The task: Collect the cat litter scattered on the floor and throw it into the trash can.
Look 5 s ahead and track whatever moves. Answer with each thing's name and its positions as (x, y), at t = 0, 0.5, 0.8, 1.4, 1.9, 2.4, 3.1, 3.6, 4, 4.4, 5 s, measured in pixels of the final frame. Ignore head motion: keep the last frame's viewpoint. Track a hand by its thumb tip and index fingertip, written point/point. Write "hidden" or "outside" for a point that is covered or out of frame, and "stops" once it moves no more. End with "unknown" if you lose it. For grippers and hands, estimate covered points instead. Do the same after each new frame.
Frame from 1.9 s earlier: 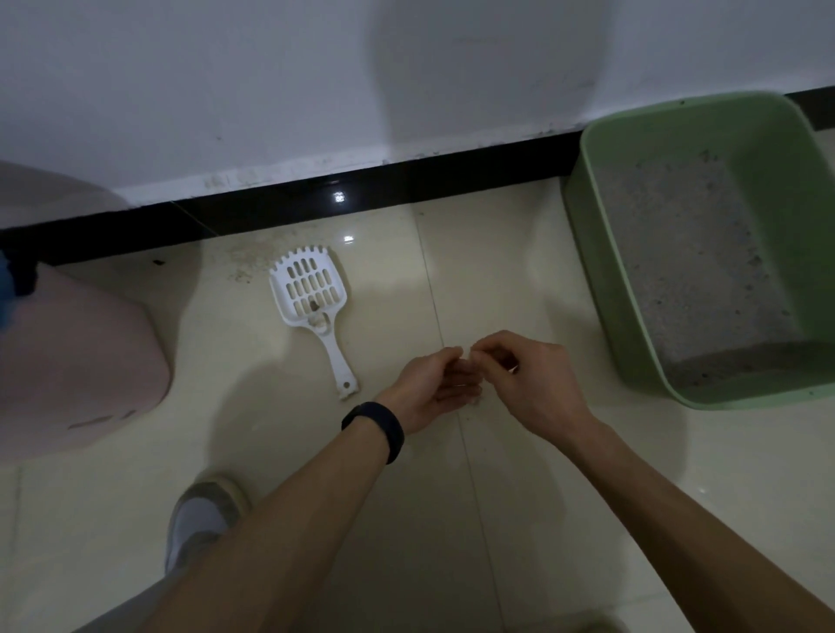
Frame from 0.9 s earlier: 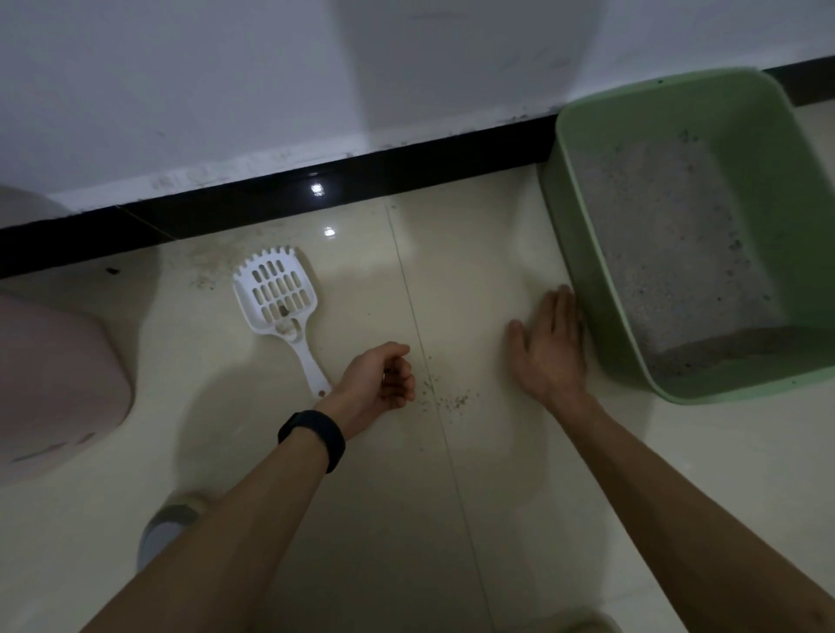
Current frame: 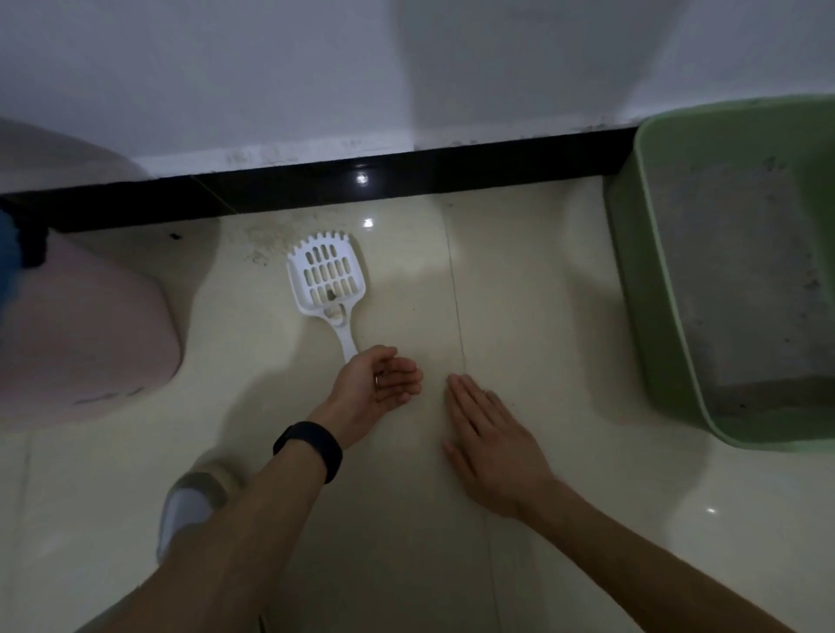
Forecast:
left hand: (398, 354)/(414, 370) (401, 354)/(421, 369) (399, 378)/(422, 389) (396, 402)/(420, 416) (373, 401)/(397, 417) (407, 406)/(430, 422) (426, 398)/(450, 412) (429, 401)/(457, 410) (460, 408)/(499, 423) (475, 410)/(495, 431) (386, 406)/(384, 426)
right hand: (448, 437)/(454, 389) (458, 441)/(465, 395) (461, 422)/(460, 378) (409, 545)/(402, 480) (481, 454)/(489, 403) (495, 446)/(505, 412) (495, 433)/(495, 421) (521, 422)/(512, 423) (497, 428)/(490, 428) (484, 444)/(495, 442) (483, 441)/(498, 394)

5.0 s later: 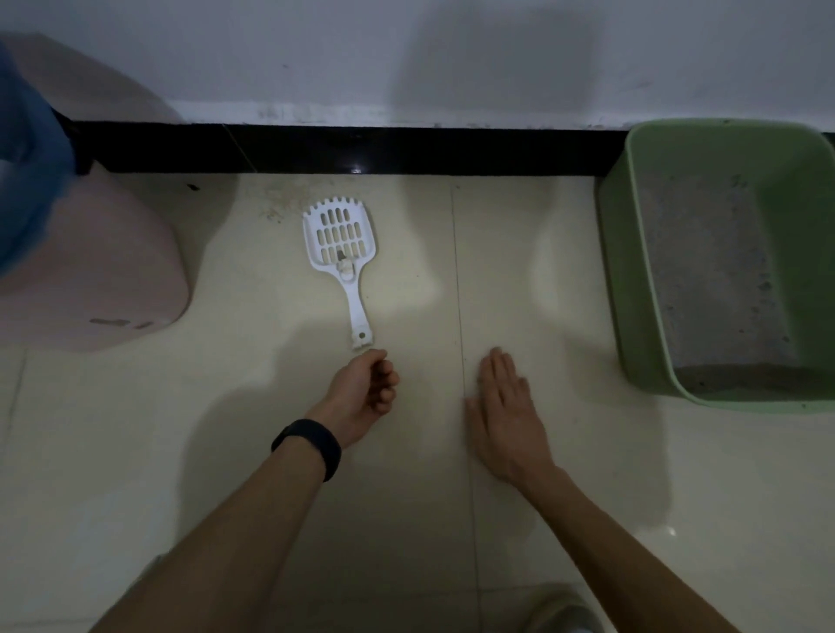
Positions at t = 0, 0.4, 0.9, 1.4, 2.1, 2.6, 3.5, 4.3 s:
small pile of gray cat litter granules: hidden hidden (486, 393) (479, 394) (482, 411) (482, 411) (484, 400) hidden
left hand: (388, 356)/(387, 371) (380, 352)/(402, 362) (370, 314)/(399, 311) (378, 309)/(418, 308) (453, 328)/(498, 336) (465, 333)/(508, 334) (366, 343)/(362, 355) (350, 342)/(352, 350)
right hand: (475, 397)/(490, 357) (449, 365)/(452, 324) (506, 400)/(529, 368) (486, 402)/(487, 401) (522, 325)/(521, 339) (517, 339)/(506, 331) (478, 419)/(517, 376) (445, 423)/(449, 378)

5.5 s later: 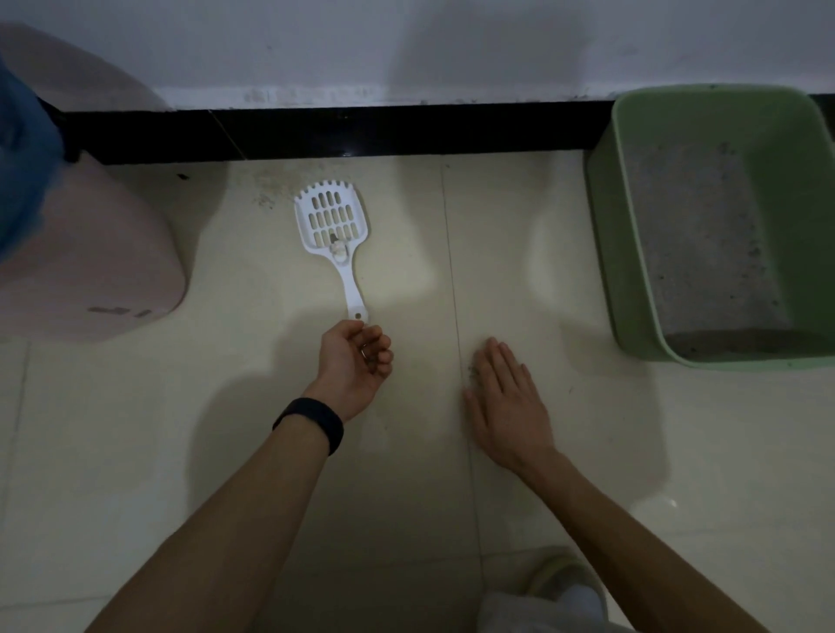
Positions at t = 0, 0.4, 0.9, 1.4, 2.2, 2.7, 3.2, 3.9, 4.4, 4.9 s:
small pile of gray cat litter granules: (472, 372) (487, 375) stops
left hand: (367, 328)/(377, 337) (351, 329)/(381, 326) (353, 326)/(386, 319) (367, 327)/(400, 323) (383, 330)/(418, 329) (390, 329)/(424, 328) (394, 329)/(428, 328) (403, 327)/(439, 326) (393, 323)/(428, 324) (405, 330)/(439, 337)
right hand: (471, 389)/(483, 352) (424, 443)/(425, 394) (450, 421)/(466, 372) (471, 471)/(464, 419) (524, 382)/(557, 349) (533, 344)/(564, 316) (498, 357)/(516, 317) (503, 407)/(505, 364) (474, 385)/(495, 363) (502, 402)/(487, 400)

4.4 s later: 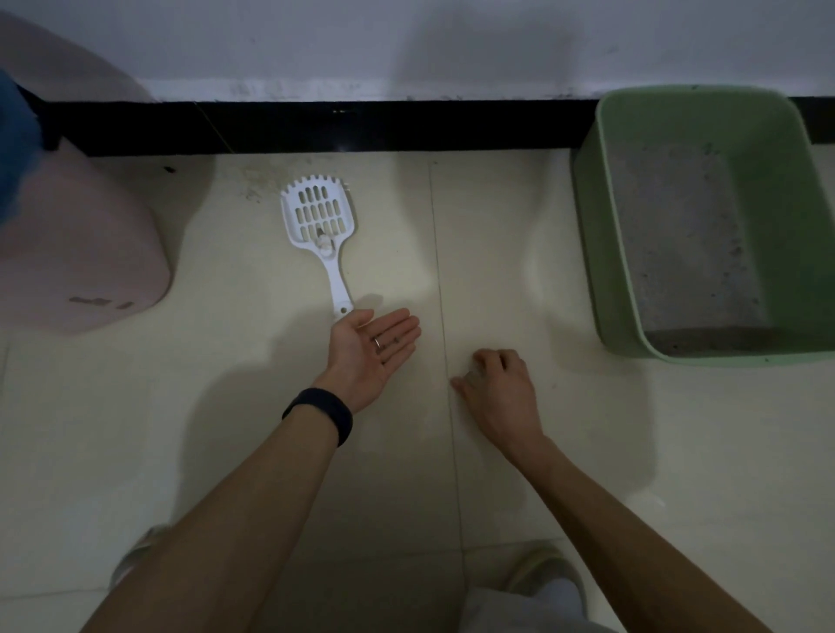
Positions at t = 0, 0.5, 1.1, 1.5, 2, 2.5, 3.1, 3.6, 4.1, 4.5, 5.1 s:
small pile of gray cat litter granules: (472, 371) (472, 375) (473, 381) (473, 381) (473, 381) (467, 384) (461, 387) (460, 392) stops
pinch of gray cat litter granules: hidden (410, 350) (466, 362) (474, 352) (462, 348) (372, 344) (387, 344) (386, 344) (392, 349) (394, 348) (409, 359)
left hand: (377, 317)/(412, 318) (389, 324)/(423, 332) (441, 332)/(481, 346) (450, 326)/(490, 335) (440, 319)/(477, 328) (359, 320)/(386, 321) (370, 320)/(402, 321) (370, 321)/(401, 323) (375, 325)/(408, 328) (379, 323)/(412, 325) (395, 335)/(426, 339)
right hand: (458, 380)/(480, 358) (486, 397)/(471, 395) (490, 339)/(481, 341) (493, 336)/(504, 331) (517, 326)/(515, 314) (447, 411)/(458, 367) (467, 402)/(487, 356) (460, 381)/(481, 340) (457, 415)/(465, 374) (459, 400)/(458, 389) (485, 420)/(470, 404)

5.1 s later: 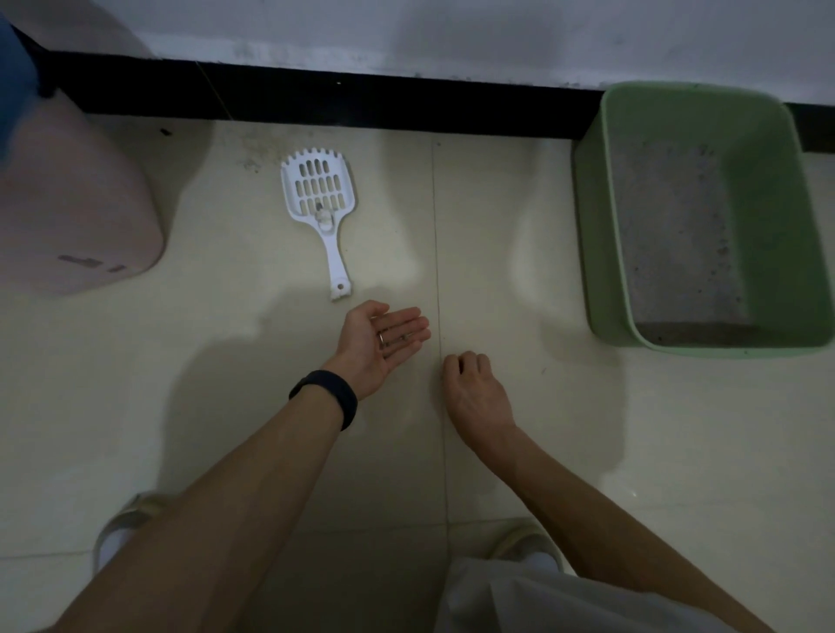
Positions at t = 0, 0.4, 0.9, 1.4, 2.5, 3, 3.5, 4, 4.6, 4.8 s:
pinch of gray cat litter granules: (404, 337) (412, 349) (445, 349) (383, 336) (439, 355) (435, 351) (379, 341) (365, 331) (353, 330) (344, 336)
left hand: (392, 312)/(423, 318) (400, 320)/(433, 331) (428, 319)/(466, 331) (367, 312)/(401, 316) (423, 324)/(458, 337) (420, 321)/(455, 334) (366, 314)/(399, 320) (350, 305)/(383, 311) (337, 305)/(370, 309) (328, 309)/(363, 313)
right hand: (475, 401)/(462, 384) (479, 344)/(478, 348) (467, 331)/(475, 327) (468, 375)/(477, 355) (463, 338)/(462, 338) (478, 326)/(487, 332) (456, 383)/(463, 343) (434, 382)/(436, 343) (434, 393)/(441, 362) (393, 370)/(396, 328)

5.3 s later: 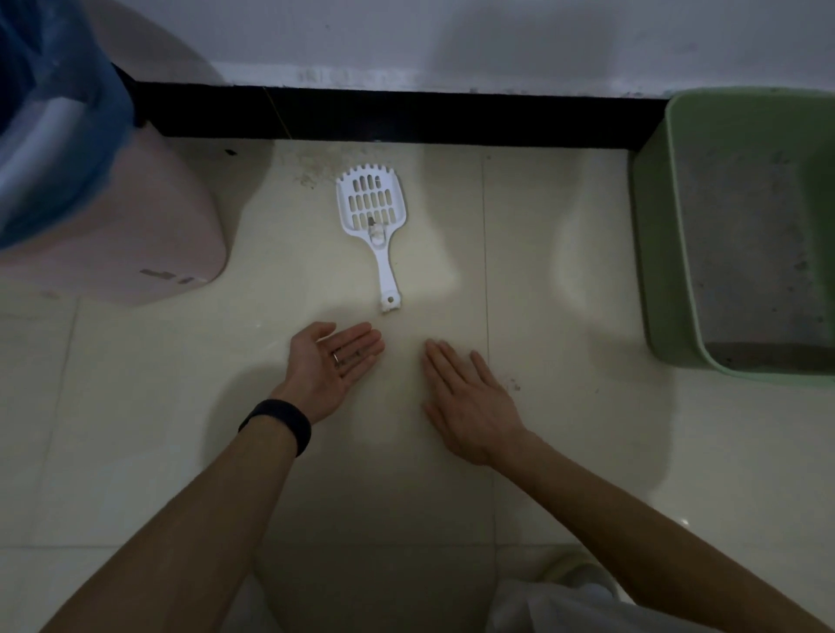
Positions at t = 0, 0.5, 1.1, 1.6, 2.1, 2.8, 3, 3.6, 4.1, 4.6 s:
pinch of gray cat litter granules: (357, 355) (403, 356) (406, 361) (417, 359) (417, 363) (422, 359) stops
left hand: (341, 329)/(375, 331) (389, 329)/(421, 334) (395, 334)/(426, 340) (406, 331)/(437, 339) (406, 335)/(437, 342) (410, 333)/(441, 340) stops
right hand: (430, 400)/(431, 356) (504, 434)/(507, 388) (504, 410)/(529, 368) (460, 413)/(489, 371) (480, 423)/(504, 382) (484, 393)/(507, 372) (486, 389)/(506, 378) (505, 400)/(506, 379) (499, 426)/(496, 386) (501, 395)/(515, 383)

